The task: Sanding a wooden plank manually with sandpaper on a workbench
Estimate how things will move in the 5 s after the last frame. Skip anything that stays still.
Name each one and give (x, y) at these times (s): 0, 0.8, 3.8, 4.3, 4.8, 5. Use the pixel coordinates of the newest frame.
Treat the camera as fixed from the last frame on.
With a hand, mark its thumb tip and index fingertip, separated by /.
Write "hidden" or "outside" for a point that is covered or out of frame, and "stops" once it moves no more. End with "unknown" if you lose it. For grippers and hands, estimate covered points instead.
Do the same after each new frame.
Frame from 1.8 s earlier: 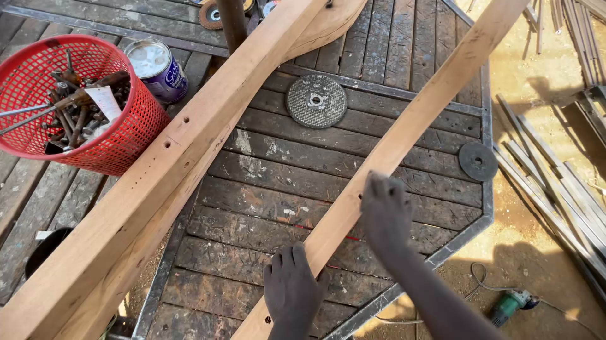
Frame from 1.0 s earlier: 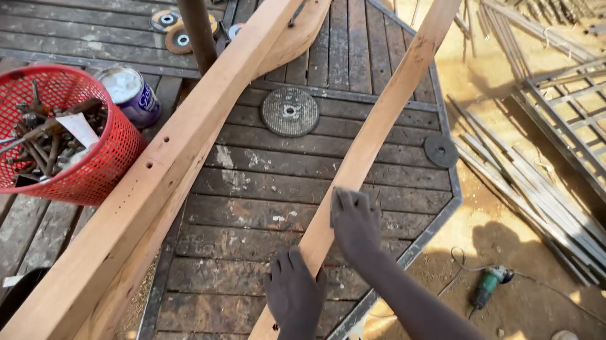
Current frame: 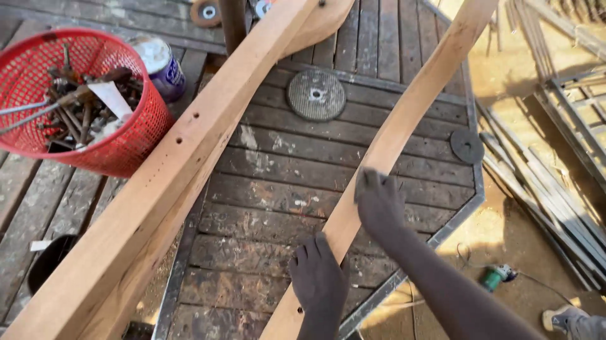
long curved wooden plank: (437, 71) (450, 57) hidden hidden (431, 88) (423, 95)
folded gray sandpaper: (369, 179) (364, 186) (416, 156) (462, 105) (504, 59) (520, 42)
right hand: (365, 194)/(364, 174) (353, 207)/(362, 186) (427, 174)/(410, 148) unknown

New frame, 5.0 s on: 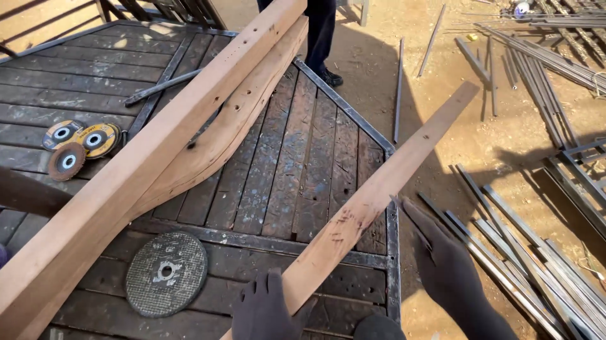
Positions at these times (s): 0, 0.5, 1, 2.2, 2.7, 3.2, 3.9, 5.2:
long curved wooden plank: (312, 267) (314, 268) (305, 272) (329, 275) (331, 279) (331, 279) (331, 274) (227, 314)
folded gray sandpaper: (417, 229) (356, 209) (353, 223) (433, 187) (437, 171) (434, 188) (439, 184) (342, 205)
left hand: (312, 297)/(276, 273) (303, 284)/(279, 282) (315, 298)/(284, 266) (379, 270)/(339, 240) (373, 268)/(337, 247) (374, 268)/(337, 251) (373, 272)/(337, 252) (283, 305)/(247, 274)
right hand: (414, 236)/(402, 202) (360, 230)/(345, 212) (334, 253)/(344, 221) (422, 203)/(416, 183) (434, 182)/(416, 170) (425, 198)/(416, 198) (439, 212)/(430, 189) (326, 249)/(326, 205)

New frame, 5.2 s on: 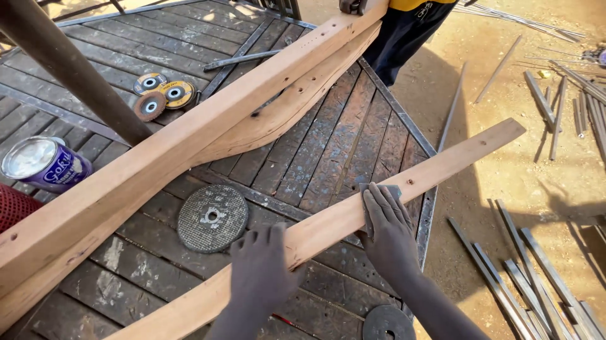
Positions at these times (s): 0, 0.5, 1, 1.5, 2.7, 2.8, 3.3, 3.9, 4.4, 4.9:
long curved wooden plank: (260, 264) (234, 286) (241, 278) (297, 242) (273, 260) (267, 259) (302, 239) (337, 227) (338, 232) (347, 231)
folded gray sandpaper: (381, 196) (390, 200) (428, 181) (452, 169) (472, 146) (488, 140) (489, 143) (516, 135) (528, 128) (526, 137)
left hand: (309, 270)/(284, 235) (348, 239)/(331, 211) (389, 221)/(371, 188) (415, 208)/(386, 175) (413, 209)/(384, 185) (411, 209)/(385, 185) (414, 208)/(384, 182) (403, 217)/(380, 187) (400, 218)/(380, 184) (409, 213)/(389, 182)
right hand: (356, 233)/(367, 193) (378, 220)/(376, 193) (420, 201)/(417, 179) (456, 185)/(449, 168) (470, 162)/(455, 144) (483, 159)/(474, 137) (487, 163)/(479, 143) (516, 149)/(507, 130) (531, 144)/(526, 122) (532, 144)/(525, 125)

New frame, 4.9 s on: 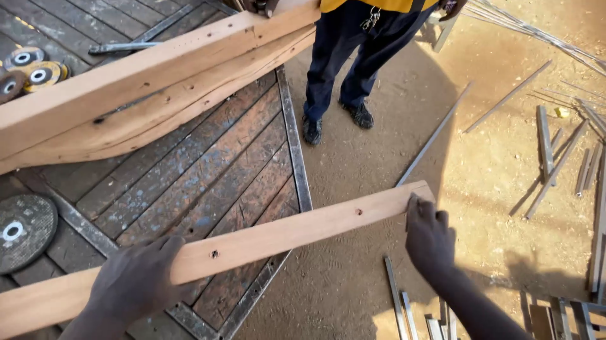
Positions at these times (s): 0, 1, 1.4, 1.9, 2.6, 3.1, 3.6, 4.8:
long curved wooden plank: (14, 314) outside (17, 317) outside outside outside outside outside
folded gray sandpaper: (416, 205) (416, 199) (398, 208) (428, 188) (413, 182) (392, 186) (411, 188) (374, 204)
left hand: (196, 279)/(186, 236) (199, 279)/(187, 234) (198, 280)/(181, 247) (202, 282)/(184, 243) (198, 282)/(181, 241) stops
right hand: (419, 216)/(420, 189) (417, 225)/(416, 197) (406, 227)/(400, 193) (427, 210)/(426, 184) (423, 206)/(403, 176) (408, 208)/(390, 181) (415, 214)/(406, 181) (379, 237)/(361, 202)

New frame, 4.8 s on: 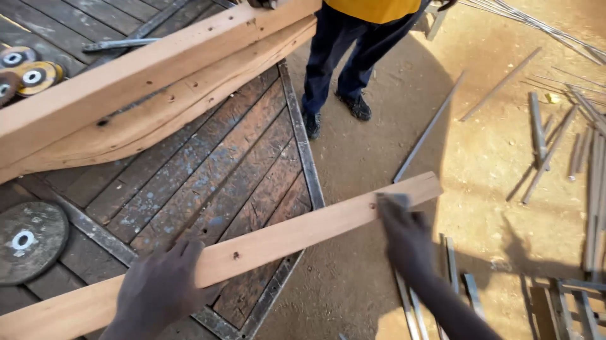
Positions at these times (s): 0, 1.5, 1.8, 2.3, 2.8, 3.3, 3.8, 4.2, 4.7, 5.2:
long curved wooden plank: (14, 328) outside outside outside outside outside outside outside outside outside
folded gray sandpaper: (392, 204) (402, 196) (261, 247) (246, 263) (267, 243) (253, 252) (284, 251) (407, 196) (377, 194) (337, 207)
right hand: (398, 237)/(379, 202) (393, 217)/(389, 193) (247, 276)/(241, 248) (259, 298)/(228, 264) (269, 281)/(251, 249) (257, 293)/(237, 250) (289, 290)/(267, 247) (390, 207)/(388, 193) (372, 217)/(366, 194) (340, 239)/(334, 212)

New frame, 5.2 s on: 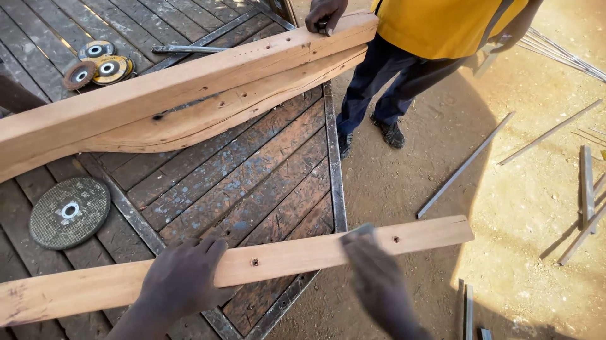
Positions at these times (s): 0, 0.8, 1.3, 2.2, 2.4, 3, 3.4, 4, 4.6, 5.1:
long curved wooden plank: (9, 304) (7, 307) (32, 299) (16, 311) (14, 308) (9, 308) (16, 302) (13, 304) (14, 304) (10, 308)
folded gray sandpaper: (359, 237) (313, 251) (254, 264) (150, 292) (108, 297) (160, 297) (188, 280) (78, 297) (173, 275) (102, 291)
left hand: (232, 294)/(223, 251) (107, 320)/(93, 267) (73, 310)/(62, 272) (58, 313)/(57, 279) (68, 315)/(50, 284) (74, 319)/(45, 281) (77, 320)/(51, 280) (75, 318)/(46, 283) (77, 318)/(47, 284) (73, 320)/(41, 291)
right hand: (357, 269)/(355, 241) (299, 273)/(294, 242) (232, 279)/(236, 257) (127, 307)/(132, 281) (117, 330)/(94, 302) (142, 311)/(134, 321) (171, 302)/(169, 303) (51, 326)/(66, 302) (144, 294)/(148, 279) (75, 318)/(83, 294)

